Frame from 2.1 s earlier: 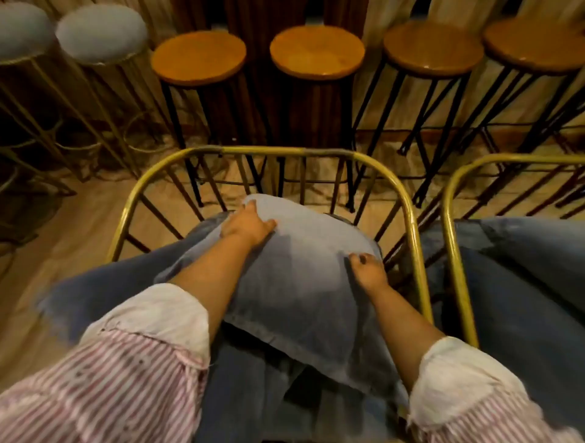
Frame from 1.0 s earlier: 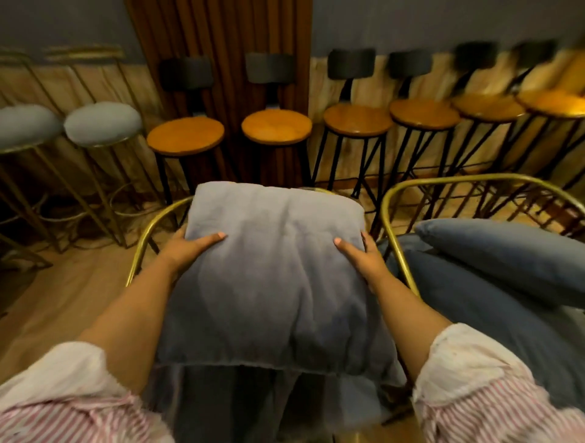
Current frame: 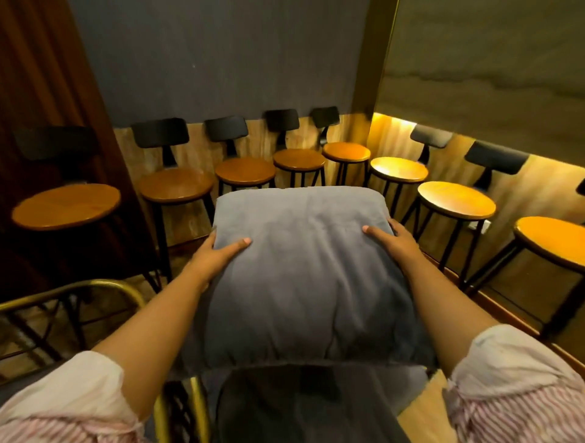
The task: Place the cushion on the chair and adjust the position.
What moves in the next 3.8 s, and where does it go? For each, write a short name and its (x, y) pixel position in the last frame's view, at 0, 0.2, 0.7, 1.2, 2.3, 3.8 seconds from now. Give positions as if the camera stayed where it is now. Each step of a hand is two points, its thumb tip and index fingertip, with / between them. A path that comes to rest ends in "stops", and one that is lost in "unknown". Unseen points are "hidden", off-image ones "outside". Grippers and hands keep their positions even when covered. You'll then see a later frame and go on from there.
grey plump cushion: (306, 274) (323, 255) (325, 281) (331, 276) (339, 274) (339, 274)
left hand: (251, 236)/(226, 225) (289, 224)/(253, 211) (302, 254)/(285, 244) (304, 267)/(293, 252) outside outside
right hand: (363, 223)/(384, 214) (372, 213)/(389, 207) (355, 253)/(365, 243) (355, 258)/(364, 255) outside outside

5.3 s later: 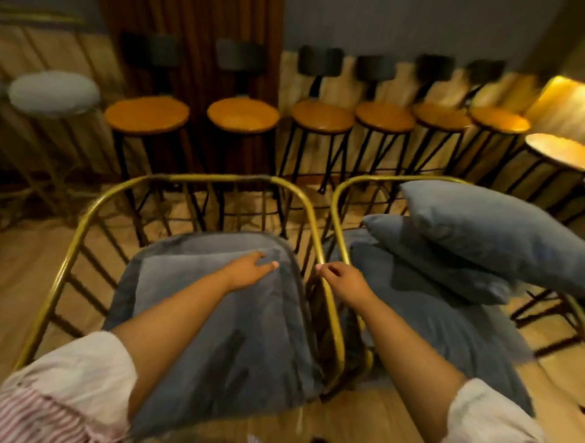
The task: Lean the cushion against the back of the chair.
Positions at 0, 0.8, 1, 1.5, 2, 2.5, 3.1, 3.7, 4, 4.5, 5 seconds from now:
grey plump cushion: (494, 233) (494, 233) (494, 233) (483, 230) (470, 243) (488, 228) (476, 224) (263, 263) (191, 267) (203, 181) (217, 182)
left hand: (277, 264)/(264, 254) (580, 217)/(536, 200) (551, 200)/(515, 187) (472, 172)/(444, 167) (458, 188)/(420, 190) (467, 174)/(424, 178) (442, 165)/(386, 168) (181, 228)/(144, 227) (91, 220)/(46, 220) (138, 172)/(109, 164) (168, 180)/(132, 168)
right hand: (316, 267)/(321, 283) outside outside (547, 200)/(551, 217) (538, 213)/(544, 233) (575, 200)/(572, 213) outside/(579, 186) (340, 201)/(347, 193) (252, 207)/(274, 203) (240, 152)/(253, 159) (250, 177)/(267, 173)

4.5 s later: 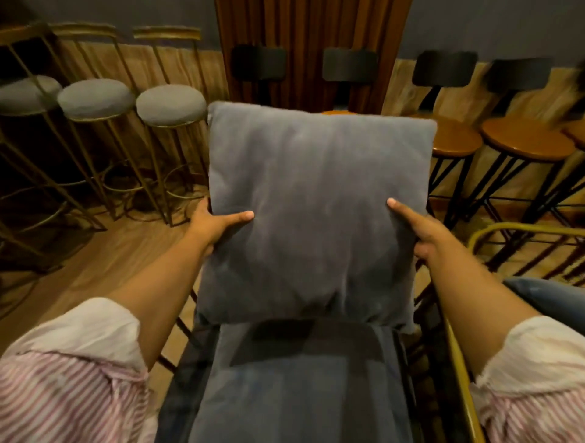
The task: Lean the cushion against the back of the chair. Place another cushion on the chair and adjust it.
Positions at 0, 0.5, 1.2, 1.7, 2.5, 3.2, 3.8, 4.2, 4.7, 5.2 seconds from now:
grey plump cushion: (315, 217) (319, 209) (312, 229) stops
grey plump cushion: (553, 300) (553, 300) (553, 300) (553, 300) (553, 300) (553, 300) (568, 357) (545, 361) (547, 375) outside
left hand: (254, 211)/(222, 194) (273, 209)/(237, 191) (260, 223)/(240, 222) (289, 239)/(271, 233) outside outside outside outside outside/(574, 328) outside
right hand: (383, 197)/(388, 202) (368, 215)/(386, 210) (359, 233)/(378, 237) (368, 256)/(374, 248) outside outside outside outside outside outside

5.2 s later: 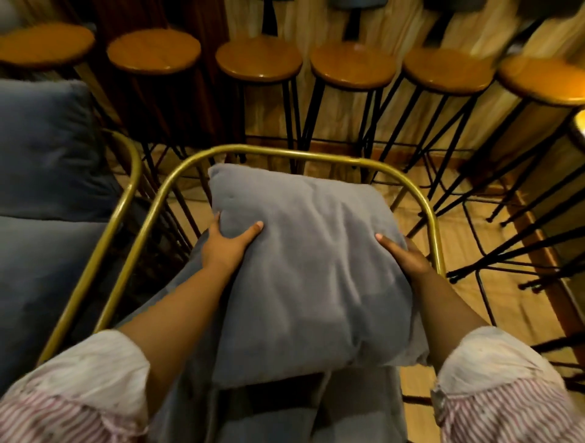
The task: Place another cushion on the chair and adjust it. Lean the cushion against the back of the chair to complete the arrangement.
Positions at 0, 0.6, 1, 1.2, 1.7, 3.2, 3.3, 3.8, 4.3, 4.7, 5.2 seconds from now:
grey plump cushion: (311, 274) (209, 283) (34, 333) outside outside outside stops
grey flat cushion: (233, 406) (233, 406) (233, 406) (233, 406) (233, 406) (233, 406) (233, 406) (241, 352) (255, 343) (272, 347) (257, 332)
left hand: (263, 218)/(223, 210) (44, 226)/(18, 191) outside outside outside (130, 321)/(124, 291) (150, 321)/(138, 289) (196, 286)/(182, 269) (199, 291)/(184, 278) (222, 310)/(205, 288) (221, 343)/(213, 314)
right hand: (378, 232)/(394, 231) (277, 265)/(324, 253) (102, 266)/(180, 228) outside/(62, 204) outside (234, 344)/(256, 321) (266, 348)/(289, 333) (306, 340)/(335, 344) (318, 322)/(341, 323) (343, 306)/(364, 301) (320, 330)/(340, 318)

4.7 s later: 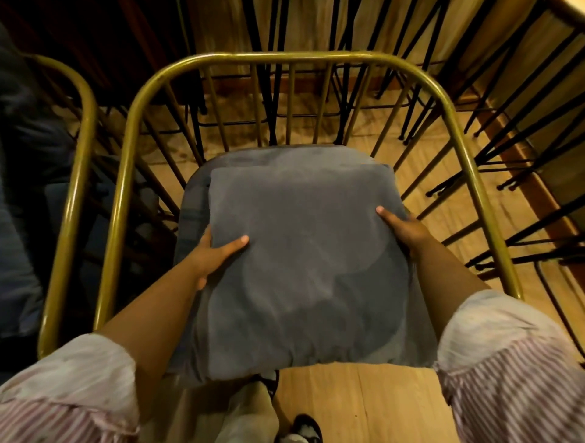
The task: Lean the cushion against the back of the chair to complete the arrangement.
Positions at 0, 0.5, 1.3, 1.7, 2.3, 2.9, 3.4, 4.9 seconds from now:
grey plump cushion: (11, 274) (11, 274) (11, 274) outside outside outside (216, 213) (304, 75)
grey flat cushion: (306, 269) (288, 256) stops
left hand: (248, 236)/(218, 223) (260, 267)/(237, 246) outside outside outside outside outside (239, 84)/(199, 73)
right hand: (377, 205)/(392, 201) (358, 235)/(372, 223) outside outside outside outside (365, 50)/(409, 82) (371, 45)/(383, 64)

